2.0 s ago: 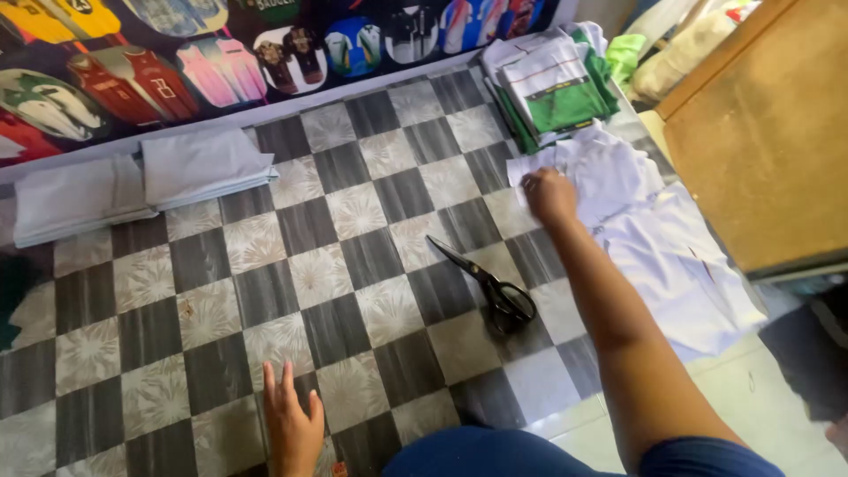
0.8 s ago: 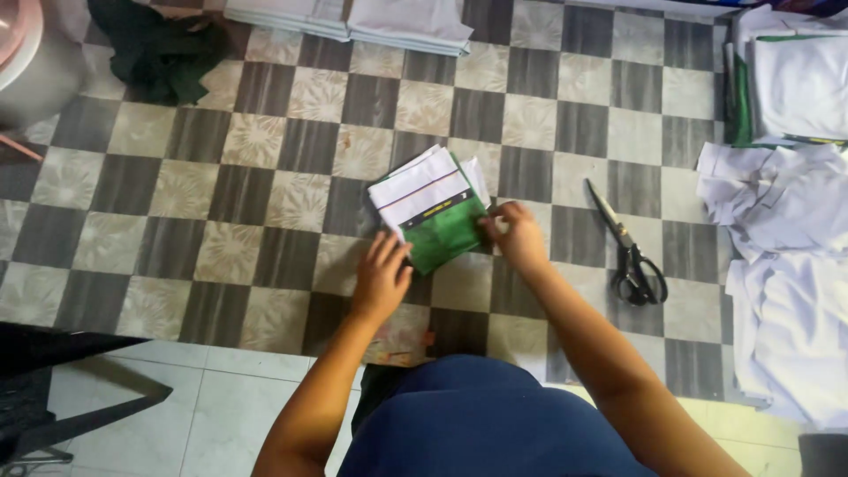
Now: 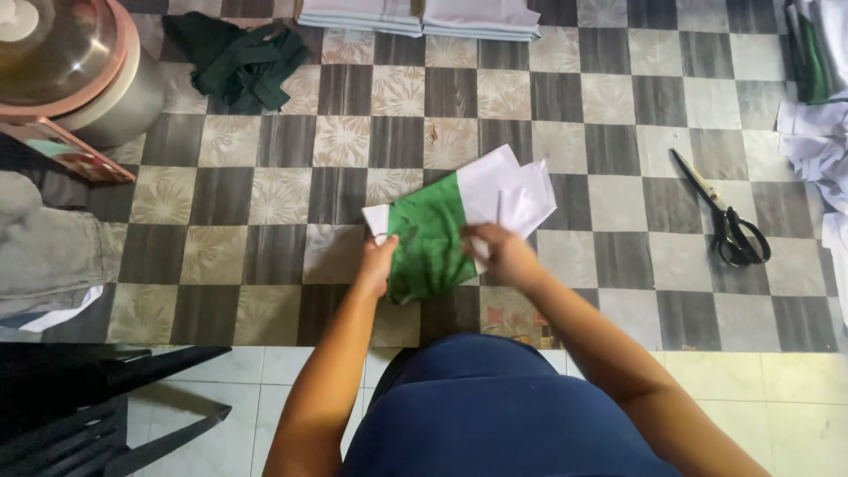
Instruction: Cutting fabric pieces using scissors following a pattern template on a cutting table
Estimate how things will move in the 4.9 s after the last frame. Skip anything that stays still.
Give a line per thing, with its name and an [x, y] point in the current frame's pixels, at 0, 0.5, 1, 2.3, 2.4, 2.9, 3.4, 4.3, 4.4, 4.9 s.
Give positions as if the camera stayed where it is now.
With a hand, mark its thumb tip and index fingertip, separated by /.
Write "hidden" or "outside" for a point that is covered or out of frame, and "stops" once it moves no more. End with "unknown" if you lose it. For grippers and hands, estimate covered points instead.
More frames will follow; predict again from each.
white fabric with green sleeve print: [457, 223] [437, 220] [418, 188] [420, 178] [422, 180] [407, 176] [396, 191] [540, 101] [498, 132] [449, 194]
left hand: [399, 236]/[395, 233] [374, 221]/[372, 221] [346, 179]/[346, 173] [290, 208]/[255, 195] [300, 202]/[259, 182] [425, 202]/[426, 190] [420, 212]/[415, 206] [243, 132]/[245, 115] [288, 190]/[292, 185] [413, 223]/[427, 198]
right hand: [465, 247]/[463, 235] [468, 203]/[455, 200] [468, 148]/[470, 105] [522, 154]/[520, 146] [524, 154]/[527, 144] [492, 172]/[494, 170] [493, 192]/[495, 174] [800, 145]/[804, 124] [721, 215]/[726, 218] [545, 223]/[542, 218]

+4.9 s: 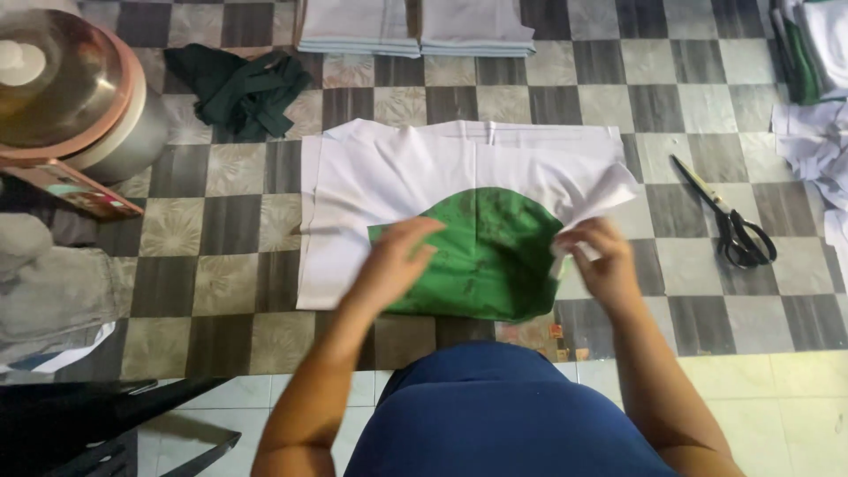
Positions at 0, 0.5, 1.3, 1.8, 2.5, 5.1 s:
white fabric with green sleeve print: [461, 219] [409, 234] [576, 348] [559, 250] [513, 216] [556, 168]
left hand: [429, 251]/[442, 227] [513, 282]/[511, 272] [278, 408]/[223, 401] [270, 156]/[286, 125] [391, 199]/[367, 182] [255, 319]/[229, 283]
right hand: [561, 244]/[558, 239] [516, 323]/[517, 276] unknown

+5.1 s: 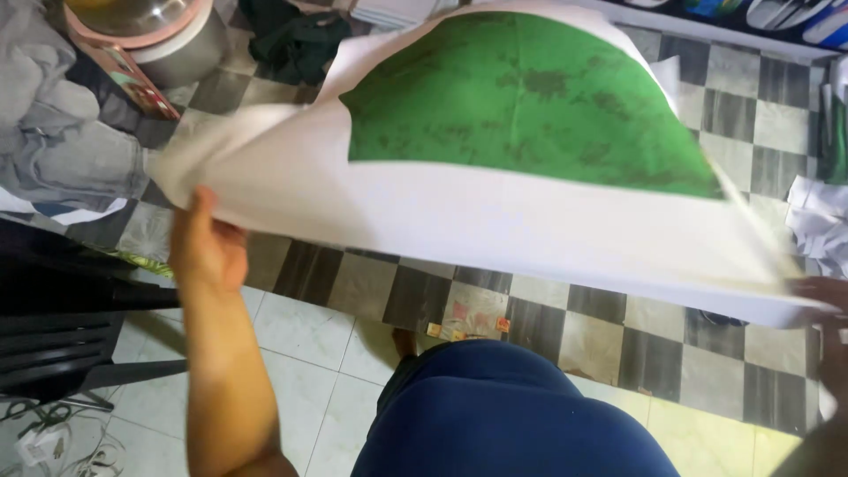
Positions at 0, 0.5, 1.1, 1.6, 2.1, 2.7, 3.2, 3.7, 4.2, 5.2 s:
white fabric with green sleeve print: [504, 146] [484, 194] [473, 221] [476, 219] [474, 218] [479, 233] [487, 214] [494, 191] [498, 191] [498, 173]
left hand: [201, 192]/[199, 168] [279, 266]/[277, 260] [238, 287]/[235, 283] [249, 283]/[247, 286] [245, 278]/[245, 277] [205, 293]/[192, 289] [261, 135]/[258, 122] [333, 80]/[335, 69] [348, 67]/[349, 57] [344, 74]/[325, 53]
right hand: [824, 304]/[798, 289] [658, 332]/[649, 324] [652, 356]/[643, 342] [608, 365]/[611, 331] [627, 348]/[628, 342] [735, 403]/[720, 403] [714, 251]/[716, 250] [693, 160]/[688, 158] [686, 132]/[681, 135] [670, 151]/[668, 137]

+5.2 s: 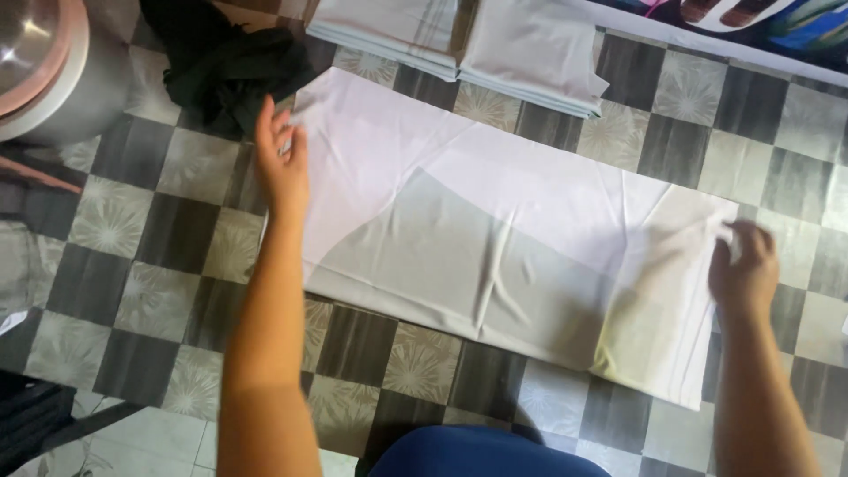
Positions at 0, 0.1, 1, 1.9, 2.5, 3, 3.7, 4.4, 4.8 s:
white fabric with green sleeve print: [504, 236] [502, 230] [491, 230] [482, 265] [489, 278] [489, 278] [489, 278] [493, 267] [551, 277]
black-handled scissors: [744, 362] [744, 362] [744, 362] [744, 362] [743, 367] [739, 358] [677, 394] [647, 333] [726, 350]
left hand: [299, 131]/[267, 103] [275, 184]/[274, 167] [253, 274]/[258, 272] [272, 294]/[271, 280] [277, 296]/[269, 278] [271, 303]/[260, 283] [269, 331]/[267, 311] [275, 332]/[270, 314] [336, 371]/[344, 353]
right hand: [727, 243]/[727, 224] [695, 283]/[693, 266] [686, 397]/[685, 395] [685, 385]/[700, 389] [727, 391]/[747, 389] [738, 406]/[753, 391] [676, 464]/[671, 445] [644, 386]/[666, 374] [728, 410]/[746, 387]

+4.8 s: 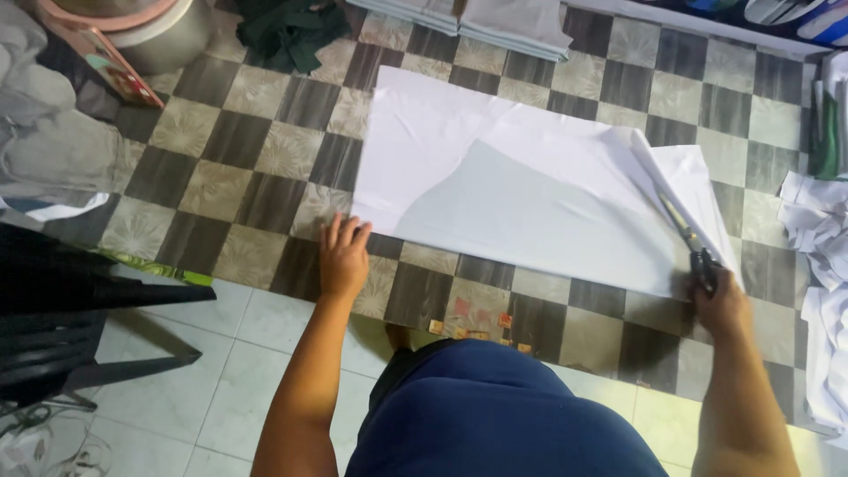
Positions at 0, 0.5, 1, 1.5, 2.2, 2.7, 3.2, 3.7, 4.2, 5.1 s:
white fabric with green sleeve print: [541, 192] [561, 196] [534, 197] stops
black-handled scissors: [692, 241] [630, 262] [468, 325] [408, 290] [397, 271] [397, 275] [384, 276] [376, 272] [382, 248] [378, 235]
left hand: [362, 244]/[370, 225] [377, 249]/[384, 238] [376, 233]/[376, 228] [369, 225]/[369, 221] [368, 223]/[369, 219] [370, 222]/[367, 220] [365, 222]/[363, 220] [362, 222]/[359, 218] [360, 220]/[359, 216] [357, 216]/[356, 214]
right hand: [698, 285]/[711, 267] [655, 319]/[639, 303] [481, 364]/[482, 371] [409, 322]/[407, 329] [392, 307]/[387, 312] [387, 311]/[383, 320] [373, 305]/[370, 318] [361, 300]/[361, 310] [369, 276]/[367, 289] [358, 261]/[354, 273]

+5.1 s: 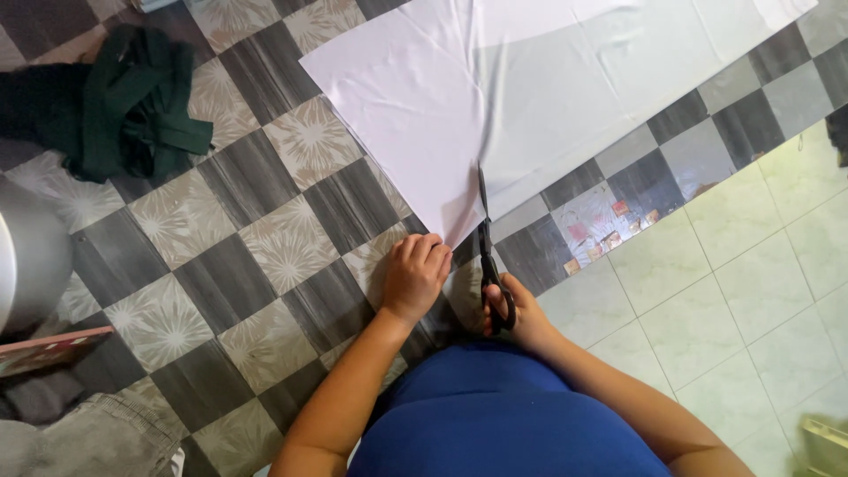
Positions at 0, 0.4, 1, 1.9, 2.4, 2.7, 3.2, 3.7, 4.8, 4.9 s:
black-handled scissors: [488, 252] [488, 246] [480, 224] [477, 221] [478, 202] [476, 202] [486, 187] [492, 169] [498, 157] [496, 151]
right hand: [486, 287]/[484, 297] [492, 277]/[481, 288] [477, 255]/[467, 268] [477, 251]/[464, 265] [478, 229]/[466, 242] [475, 230]/[468, 243] [491, 212]/[478, 228] [493, 193]/[487, 213] [501, 180]/[500, 199] [499, 173]/[498, 194]

